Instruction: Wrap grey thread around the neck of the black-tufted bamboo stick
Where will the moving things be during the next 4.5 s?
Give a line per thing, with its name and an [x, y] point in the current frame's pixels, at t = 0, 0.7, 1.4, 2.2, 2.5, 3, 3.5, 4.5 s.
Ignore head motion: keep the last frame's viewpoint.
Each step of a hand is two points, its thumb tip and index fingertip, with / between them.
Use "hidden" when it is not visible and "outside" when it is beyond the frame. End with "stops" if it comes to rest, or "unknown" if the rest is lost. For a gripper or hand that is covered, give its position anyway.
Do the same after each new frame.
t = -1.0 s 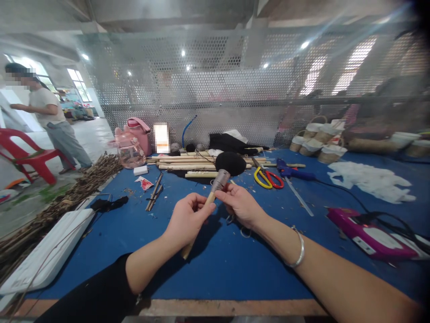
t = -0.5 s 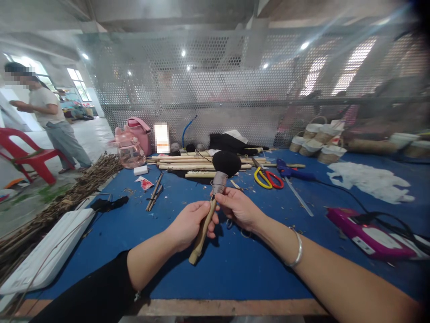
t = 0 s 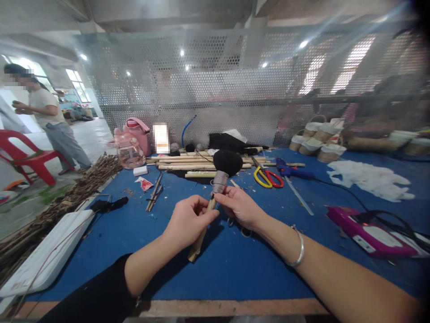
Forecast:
left hand: [218, 210]/[211, 211] [218, 209]/[212, 202] [216, 201]/[217, 209] [214, 206]/[215, 199] [216, 202]/[218, 202] [219, 212]/[210, 210] [219, 205]/[217, 215] [216, 206]/[217, 213]

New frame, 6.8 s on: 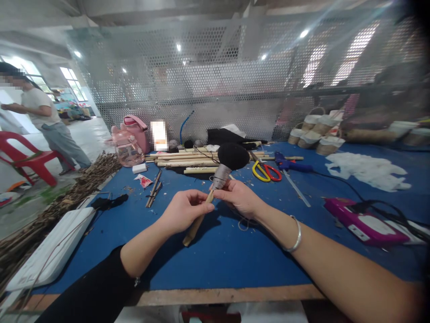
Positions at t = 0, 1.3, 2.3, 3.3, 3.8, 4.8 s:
left hand: [216, 207]/[212, 204] [211, 199]/[216, 203] [218, 208]/[210, 206] [216, 206]/[215, 210] [217, 211]/[208, 209] [216, 212]/[208, 210]
right hand: [211, 193]/[212, 191] [213, 187]/[215, 193] [209, 193]/[212, 196] [211, 191]/[209, 194] [207, 192]/[213, 198] [209, 195]/[212, 199]

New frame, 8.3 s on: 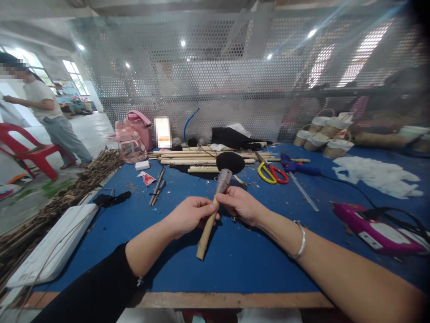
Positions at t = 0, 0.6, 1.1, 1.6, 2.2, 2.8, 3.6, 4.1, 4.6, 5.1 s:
black-tufted bamboo stick with grey thread-wrapped neck: [216, 201] [218, 198] [217, 202] [220, 203] [222, 202] [222, 209] [222, 203] [224, 201] [222, 204] [220, 206]
left hand: [223, 204]/[219, 214] [224, 208]/[217, 213] [202, 155]/[192, 142] [247, 163]/[239, 164] [233, 153]/[225, 152] [215, 158]/[207, 158] [228, 206]/[215, 208] [237, 222]/[230, 221] [234, 219]/[220, 220] [231, 217]/[218, 218]
right hand: [215, 195]/[221, 200] [217, 194]/[218, 197] [214, 196]/[220, 198] [216, 198]/[221, 199] [215, 198]/[222, 198] [214, 204]/[217, 202] [214, 195]/[217, 199] [224, 199]/[218, 197] [221, 201]/[219, 201] [219, 203]/[221, 204]

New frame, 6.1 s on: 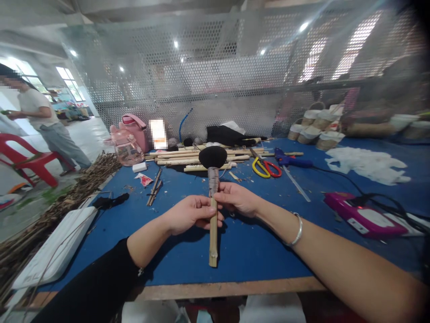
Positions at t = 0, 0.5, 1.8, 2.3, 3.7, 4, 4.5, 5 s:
left hand: [220, 208]/[220, 211] [224, 214]/[218, 215] [223, 207]/[216, 213] [206, 196]/[206, 195] [221, 210]/[213, 216] [219, 207]/[216, 213] [219, 205]/[213, 210] [218, 211]/[207, 210]

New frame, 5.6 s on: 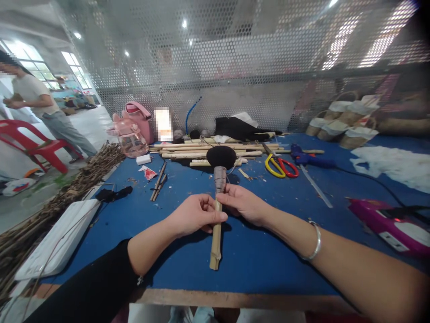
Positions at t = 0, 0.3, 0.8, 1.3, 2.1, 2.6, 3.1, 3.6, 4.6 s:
left hand: [230, 214]/[217, 213] [230, 213]/[225, 214] [231, 213]/[221, 213] [232, 215]/[218, 214] [230, 210]/[225, 215] [233, 216]/[220, 214] [234, 217]/[220, 217] [233, 213]/[223, 214] [232, 214]/[227, 218]

